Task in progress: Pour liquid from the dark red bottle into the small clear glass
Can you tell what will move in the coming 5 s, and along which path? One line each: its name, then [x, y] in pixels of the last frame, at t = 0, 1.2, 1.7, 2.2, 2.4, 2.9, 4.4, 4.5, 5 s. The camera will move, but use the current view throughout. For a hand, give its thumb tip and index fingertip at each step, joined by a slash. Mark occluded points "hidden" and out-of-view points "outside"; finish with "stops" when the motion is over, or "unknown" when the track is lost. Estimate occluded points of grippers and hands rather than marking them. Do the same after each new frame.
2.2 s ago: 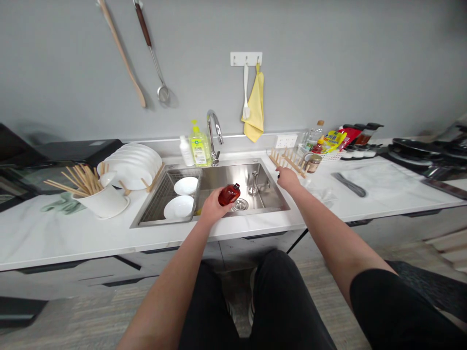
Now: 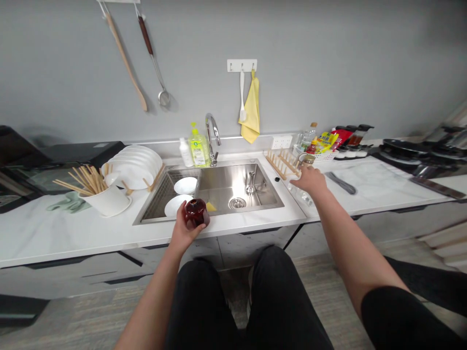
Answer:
small clear glass bottle: [304, 194] [252, 195] [243, 195] [243, 198] [243, 202] stops
white pump top with tube: hidden [249, 188] [242, 187] [243, 194] stops
left hand: [205, 224]/[186, 202] [255, 216]/[241, 195] [249, 205]/[241, 191] [242, 202]/[239, 191] [241, 200]/[243, 196] stops
right hand: [291, 181]/[300, 169] [254, 201]/[247, 182] [240, 202]/[244, 172] [241, 207]/[244, 195] [239, 213]/[240, 200] stops

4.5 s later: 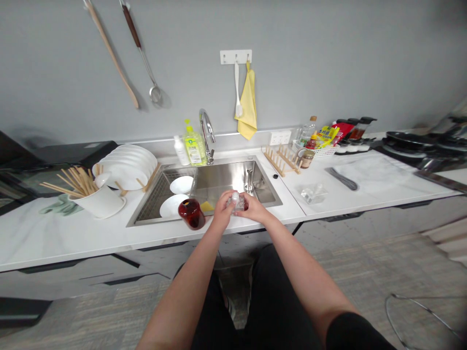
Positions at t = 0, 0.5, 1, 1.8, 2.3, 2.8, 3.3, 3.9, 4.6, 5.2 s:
white pump top with tube: [236, 196] [235, 196] [235, 196] [235, 196] [235, 197] [234, 193] [230, 184] [227, 183] [223, 180] [260, 167]
left hand: [236, 200]/[237, 196] [238, 200]/[237, 196] [239, 200]/[236, 195] [237, 200]/[237, 196] [239, 201]/[233, 195] [236, 197]/[233, 191] [232, 186]/[229, 177] [230, 186]/[226, 176] [223, 180]/[214, 174] [263, 172]/[259, 168]

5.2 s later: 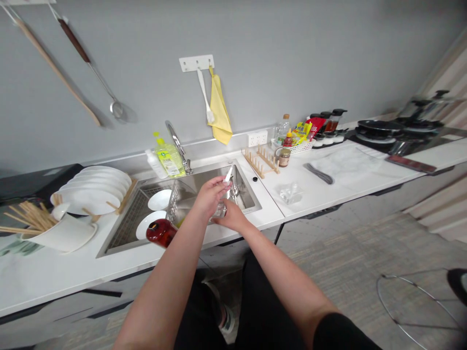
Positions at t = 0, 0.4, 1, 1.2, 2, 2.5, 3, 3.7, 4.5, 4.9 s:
dark red bottle: [162, 233] [162, 233] [162, 233] [162, 233] [162, 233] [162, 233] [162, 233] [162, 233] [196, 199] [214, 194]
small clear glass bottle: [219, 210] [213, 206] [214, 204] [214, 204] [213, 205] [213, 205] [204, 219] [133, 219] [140, 201] [177, 197]
white pump top with tube: [228, 177] [262, 181] [267, 186] stops
left hand: [229, 183]/[227, 178] [259, 187]/[261, 183] [264, 188]/[265, 183] [262, 189]/[263, 183] [257, 185]/[257, 177] [130, 247]/[119, 249] [206, 243]/[191, 213] [139, 234]/[127, 210] [147, 210]/[134, 198] [181, 203]/[171, 192]

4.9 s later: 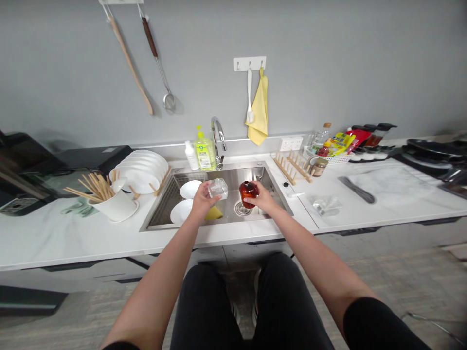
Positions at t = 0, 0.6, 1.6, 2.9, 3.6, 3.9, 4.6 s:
dark red bottle: [249, 193] [245, 196] [243, 200] stops
small clear glass bottle: [217, 190] [221, 195] stops
left hand: [222, 196]/[212, 185] [224, 202]/[217, 189] [225, 203]/[220, 189] stops
right hand: [244, 200]/[249, 184] [242, 205]/[244, 188] [242, 208]/[240, 191] [242, 209]/[238, 192] [243, 208]/[239, 190] [243, 209]/[239, 191] [243, 211]/[238, 194]

